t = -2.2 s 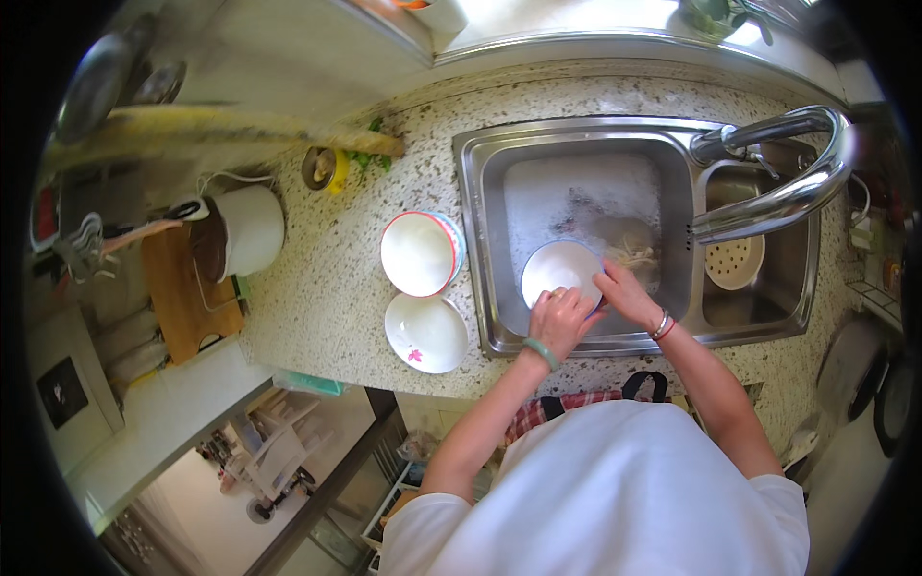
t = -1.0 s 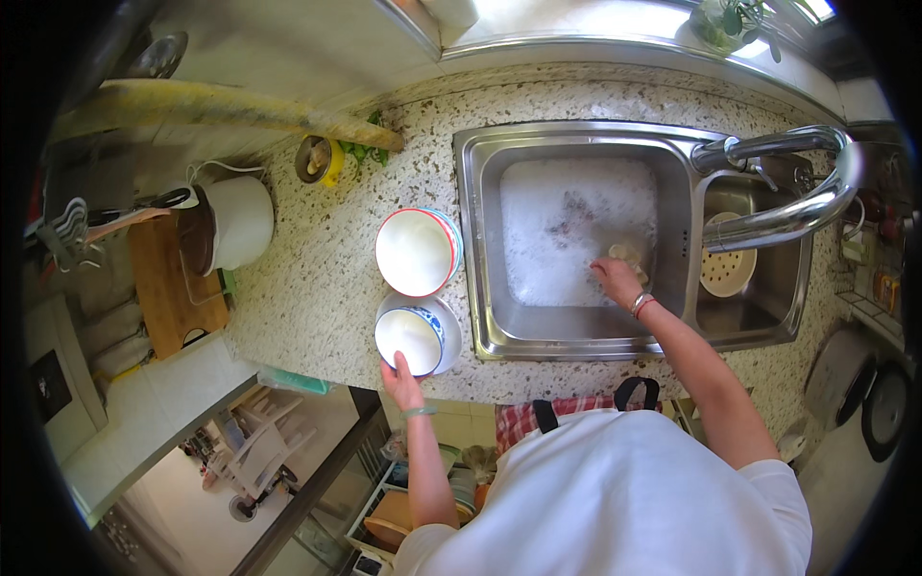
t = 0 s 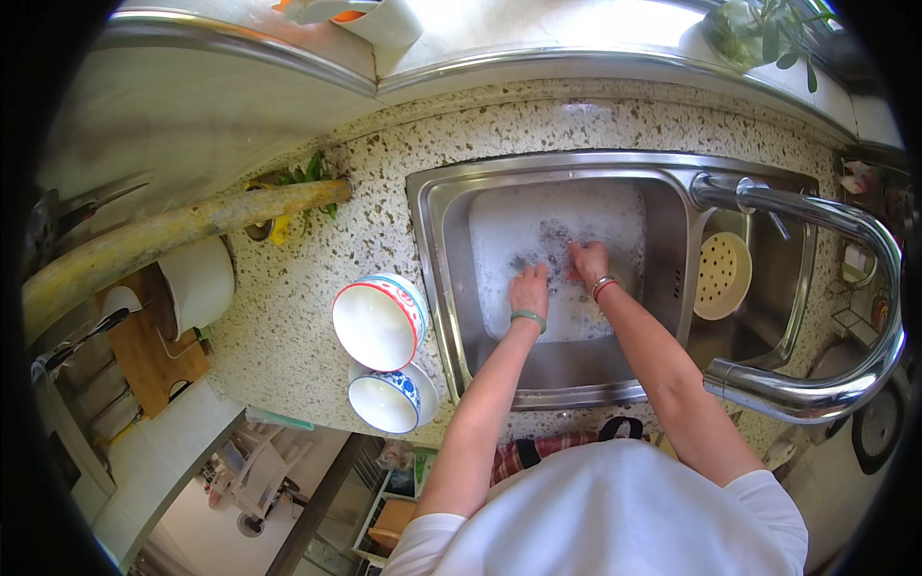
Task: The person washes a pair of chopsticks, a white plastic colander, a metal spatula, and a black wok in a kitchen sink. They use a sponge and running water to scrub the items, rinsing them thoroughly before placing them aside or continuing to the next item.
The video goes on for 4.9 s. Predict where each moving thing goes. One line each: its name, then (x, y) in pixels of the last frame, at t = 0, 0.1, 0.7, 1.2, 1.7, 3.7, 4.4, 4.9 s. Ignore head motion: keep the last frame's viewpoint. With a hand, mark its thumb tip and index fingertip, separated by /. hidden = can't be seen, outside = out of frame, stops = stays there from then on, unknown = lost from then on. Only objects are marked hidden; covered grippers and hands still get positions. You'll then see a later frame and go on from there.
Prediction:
bunch of pink and teal chopsticks: hidden hidden (577, 262) (558, 270) (571, 271) (608, 279) (568, 281) (585, 271)
left hand: (540, 283)/(541, 271) (550, 290)/(550, 277) (553, 296)/(540, 284) (549, 293)/(550, 287) (573, 290)/(583, 313) (528, 275)/(512, 259) (552, 275)/(554, 269) (550, 270)/(552, 272)
right hand: (568, 243)/(575, 252) (569, 247)/(574, 255) (588, 249)/(588, 258) (588, 258)/(588, 262) (569, 245)/(562, 267) (606, 242)/(598, 253) (564, 257)/(564, 258) (580, 249)/(581, 255)

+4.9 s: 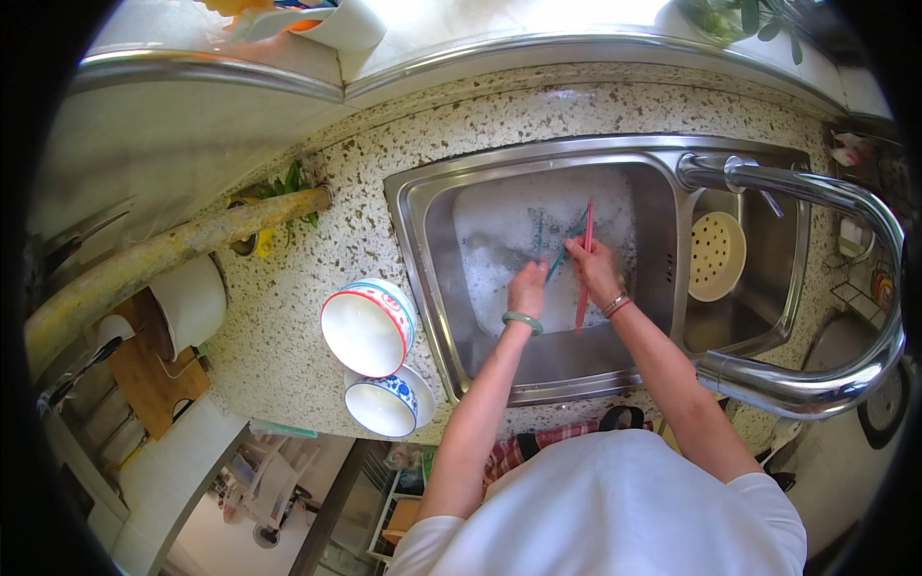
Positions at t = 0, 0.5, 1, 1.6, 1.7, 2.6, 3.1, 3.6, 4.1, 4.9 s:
bunch of pink and teal chopsticks: (576, 261) (587, 264) (586, 278) (582, 279) (578, 279) (605, 264) (619, 244) (614, 266) (609, 255) (603, 238)
left hand: (541, 262)/(542, 264) (578, 262)/(590, 280) (579, 280)/(583, 305) (575, 276)/(583, 302) (573, 272)/(580, 295) (544, 278)/(522, 265) (559, 285)/(548, 279) (547, 271)/(560, 279) (556, 289)/(565, 310) (584, 276)/(588, 274)
right hand: (569, 239)/(571, 245) (580, 234)/(572, 244) (584, 208)/(580, 216) (575, 212)/(572, 222) (570, 230)/(567, 242) (600, 243)/(591, 254) (612, 254)/(621, 243) (548, 259)/(543, 273) (553, 254)/(544, 266) (601, 254)/(608, 251)

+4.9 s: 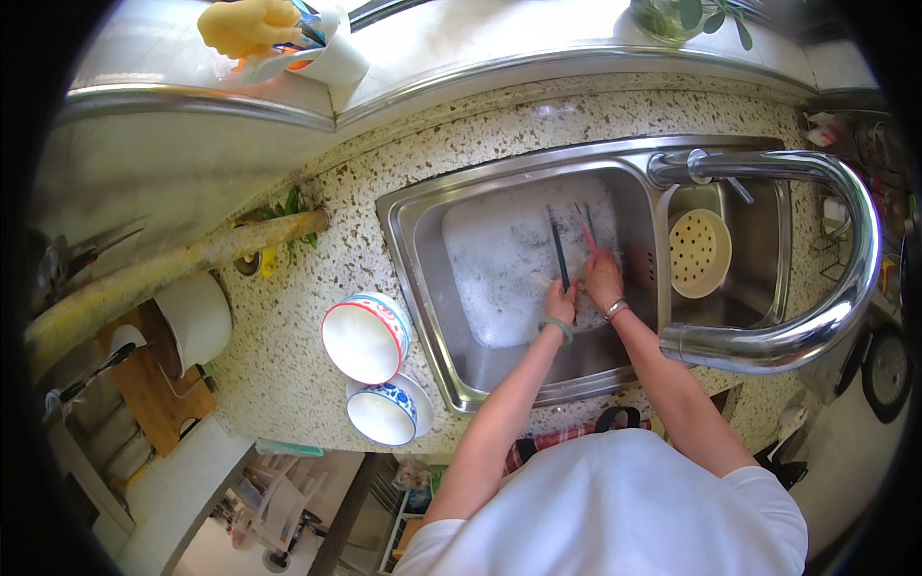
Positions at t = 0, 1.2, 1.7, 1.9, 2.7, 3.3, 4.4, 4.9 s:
white plastic colander: (699, 253) (699, 253) (699, 253) (699, 253) (699, 253) (699, 253) (721, 273) (539, 282)
bunch of pink and teal chopsticks: (588, 245) (578, 308) (721, 299) (664, 292) (670, 215) (681, 203) hidden hidden
left hand: (574, 283)/(577, 282) (530, 303)/(556, 300) (551, 276)/(541, 264) (549, 276)/(549, 268) (562, 287)/(565, 283) (569, 287)/(571, 284) (598, 297)/(594, 283) (509, 314)/(482, 291)
right hand: (588, 261)/(595, 258) (575, 293)/(578, 296) (677, 286)/(678, 279) (635, 294)/(643, 284) (653, 217)/(654, 215) (660, 194)/(654, 203) (705, 317)/(706, 313) (544, 341)/(537, 329)

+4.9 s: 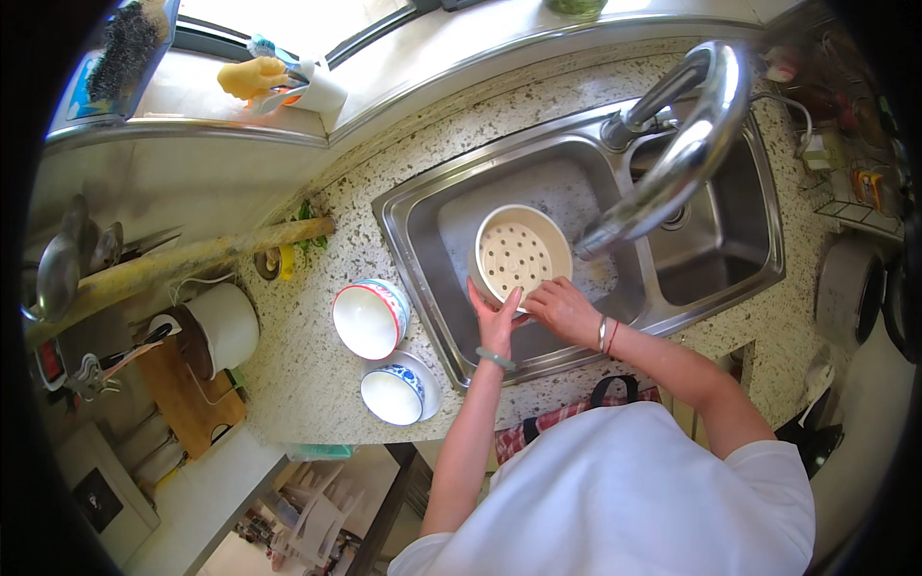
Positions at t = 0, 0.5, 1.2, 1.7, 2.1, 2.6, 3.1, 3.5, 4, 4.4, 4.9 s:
white plastic colander: (521, 256) (496, 255) (534, 275) (537, 281) (538, 287) (542, 285) (562, 293) (550, 294) (545, 297) (551, 302) (543, 295)
beige dishcloth: (575, 261) (563, 261) (510, 276) (498, 288) (503, 257) (506, 246) (522, 243) (519, 265) (524, 283) (502, 297) (504, 299)
left hand: (502, 293)/(479, 277) (479, 288)/(441, 270) (486, 293)/(467, 270) (490, 307)/(469, 279) (490, 311)/(470, 282) (497, 311)/(472, 282) (513, 311)/(492, 281) (501, 312)/(479, 283) (498, 313)/(476, 282) (502, 314)/(477, 283) (499, 310)/(470, 278)
right hand: (539, 315)/(531, 304) (567, 265)/(571, 257) (525, 309)/(523, 303) (513, 300)/(511, 291) (519, 282)/(516, 273) (512, 272)/(515, 265) (528, 266)/(530, 259) (529, 288)/(532, 284) (532, 299)/(536, 292) (512, 324)/(514, 316) (521, 313)/(522, 307)

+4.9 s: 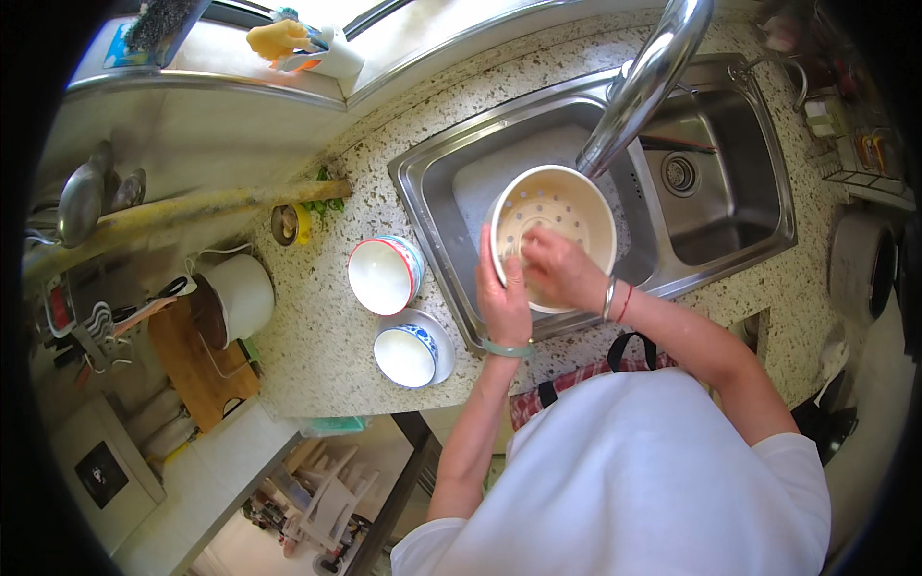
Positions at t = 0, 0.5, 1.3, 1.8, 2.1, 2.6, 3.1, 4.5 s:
white plastic colander: (553, 238) (565, 239) (552, 242) (546, 238) (546, 242) (544, 242) (565, 251) (541, 257)
beige dishcloth: (517, 253) (510, 221) (533, 278) (509, 255) (554, 214) (532, 281) (559, 250) (534, 193)
left hand: (511, 258)/(483, 229) (521, 261)/(494, 232) (504, 263)/(479, 235) (509, 261)/(482, 235) (513, 263)/(482, 236) (500, 257)/(475, 232) (546, 271)/(531, 257) (502, 254)/(525, 272)
right hand: (533, 265)/(534, 259) (522, 241)/(526, 233) (543, 280)/(546, 274) (519, 281)/(520, 273) (561, 232)/(563, 222) (538, 302)/(543, 286) (560, 271)/(558, 247) (535, 206)/(535, 201)

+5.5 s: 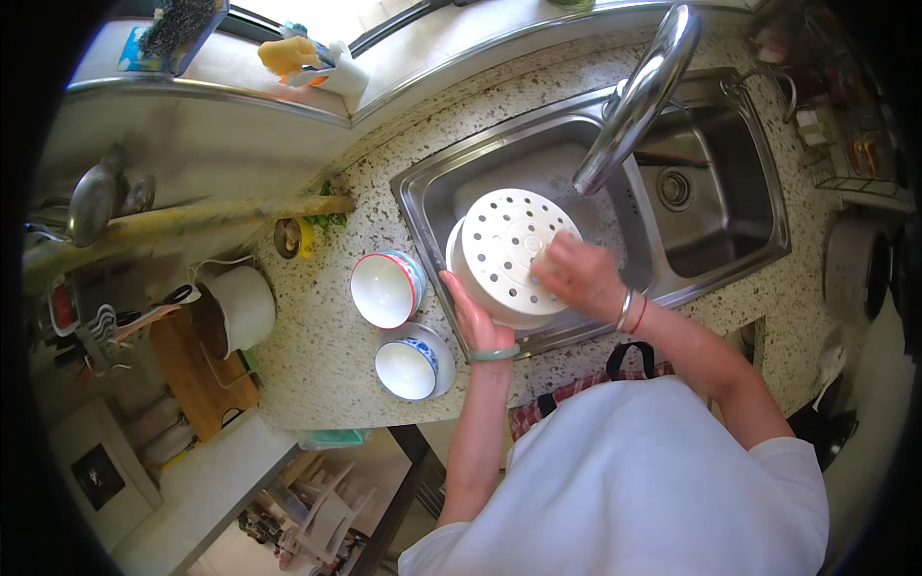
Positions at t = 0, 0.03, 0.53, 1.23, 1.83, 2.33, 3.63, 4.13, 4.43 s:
white plastic colander: (514, 256) (517, 253) (518, 265) (521, 256) (519, 259) (543, 265) (532, 268) (535, 261) (535, 252)
beige dishcloth: (543, 264) (534, 276) (551, 235) (550, 258) (555, 248) (523, 181) (573, 200) (559, 242) (505, 244)
left hand: (441, 276)/(475, 249) (441, 275)/(476, 248) (437, 282)/(468, 252) (441, 278)/(473, 247) (444, 273)/(479, 246) (526, 281)/(537, 293) (454, 282)/(498, 270) (470, 277)/(499, 256) (468, 269)/(499, 250)
right hand: (535, 267)/(552, 262) (531, 280)/(548, 275) (545, 238)/(559, 231) (545, 265)/(561, 257) (550, 261)/(559, 253) (515, 199)/(523, 186) (538, 180)/(536, 192) (562, 253)/(568, 235) (508, 258)/(511, 239)

